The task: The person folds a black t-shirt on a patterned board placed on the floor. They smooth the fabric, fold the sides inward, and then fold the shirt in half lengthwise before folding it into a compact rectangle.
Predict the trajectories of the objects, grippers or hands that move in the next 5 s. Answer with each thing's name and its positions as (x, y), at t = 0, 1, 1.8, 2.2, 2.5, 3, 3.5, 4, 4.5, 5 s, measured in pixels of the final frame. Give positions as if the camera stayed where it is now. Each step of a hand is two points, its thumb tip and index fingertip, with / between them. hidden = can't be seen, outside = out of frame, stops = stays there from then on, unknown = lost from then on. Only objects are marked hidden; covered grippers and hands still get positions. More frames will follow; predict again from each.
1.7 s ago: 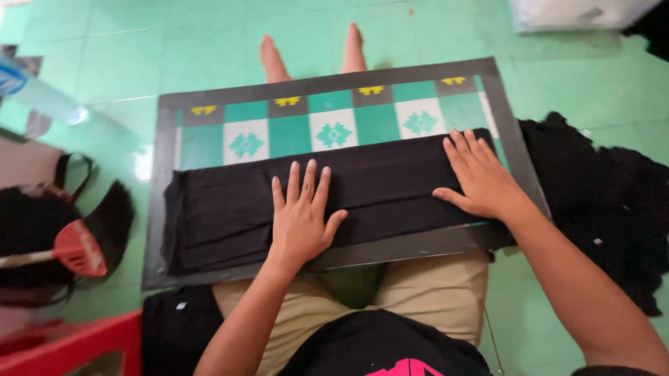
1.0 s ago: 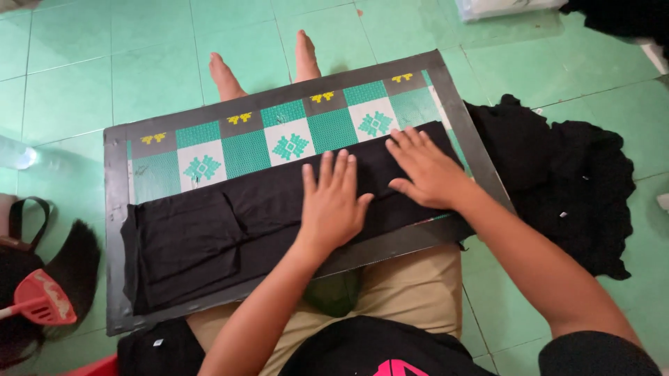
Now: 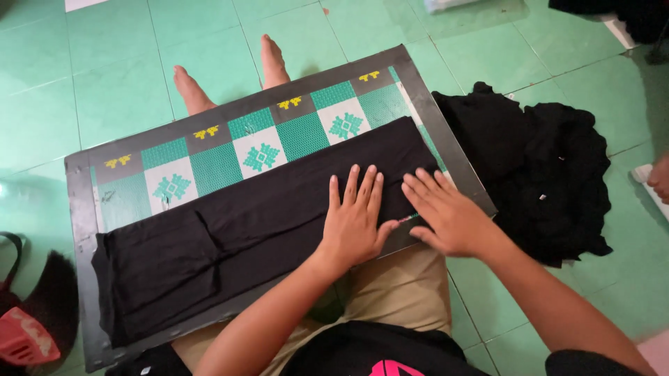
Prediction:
left hand: (400, 224)/(380, 176) (396, 181)/(372, 140) (409, 200)/(372, 140) (396, 181)/(373, 139) (398, 183)/(372, 140) (401, 192)/(384, 148) (404, 201)/(384, 154) (404, 202)/(383, 154) (380, 173)/(372, 155) (325, 143)/(337, 150)
right hand: (408, 236)/(402, 187) (411, 156)/(423, 108) (401, 166)/(405, 126) (416, 143)/(420, 114) (419, 190)/(424, 144) (412, 159)/(430, 138) (408, 157)/(428, 154) (407, 163)/(400, 141) (415, 175)/(399, 134) (379, 193)/(358, 160)

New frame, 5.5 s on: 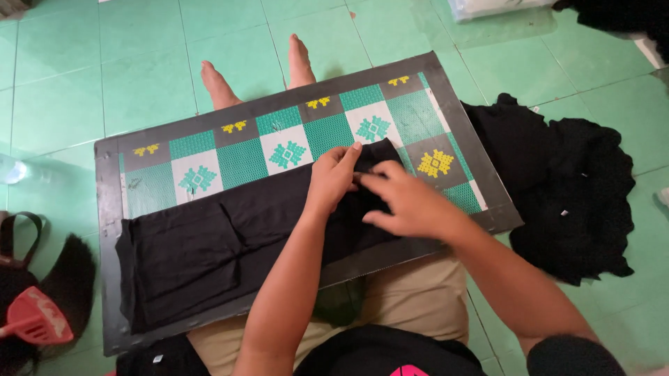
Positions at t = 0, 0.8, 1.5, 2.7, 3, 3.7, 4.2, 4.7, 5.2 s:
left hand: (358, 145)/(357, 155) (358, 158)/(349, 156) (387, 177)/(368, 149) (392, 236)/(366, 196) (386, 242)/(359, 202) (388, 215)/(372, 180) (380, 188)/(372, 151) (398, 181)/(388, 141) (308, 227)/(281, 189)
right hand: (365, 220)/(359, 179) (387, 232)/(389, 229) (395, 163)/(377, 153) (382, 215)/(368, 169) (377, 208)/(363, 164) (393, 176)/(386, 143) (405, 247)/(393, 204) (400, 284)/(383, 244) (408, 184)/(409, 150)

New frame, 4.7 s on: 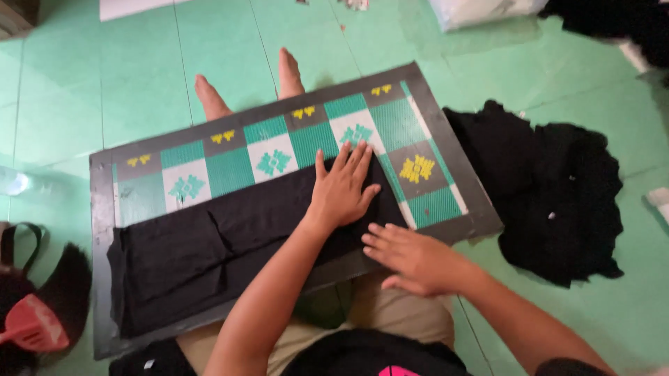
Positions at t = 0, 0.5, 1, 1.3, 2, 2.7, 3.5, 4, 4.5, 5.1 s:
black t-shirt: (280, 232) (280, 232) (280, 232) (280, 230) (301, 208) stops
left hand: (379, 188)/(369, 149) (289, 235)/(263, 199) (236, 252)/(210, 219) (208, 256)/(179, 229) (236, 224)/(208, 195) (398, 241)/(398, 226) (410, 207)/(382, 163) (419, 214)/(401, 172) (422, 220)/(416, 194) (430, 214)/(427, 194)
right hand: (380, 289)/(364, 251) (389, 191)/(390, 158) (373, 190)/(369, 155) (371, 189)/(361, 170) (409, 171)/(397, 147) (369, 154)/(364, 147) (403, 170)/(394, 143) (405, 148)/(393, 134) (391, 152)/(404, 131) (409, 146)/(383, 150)

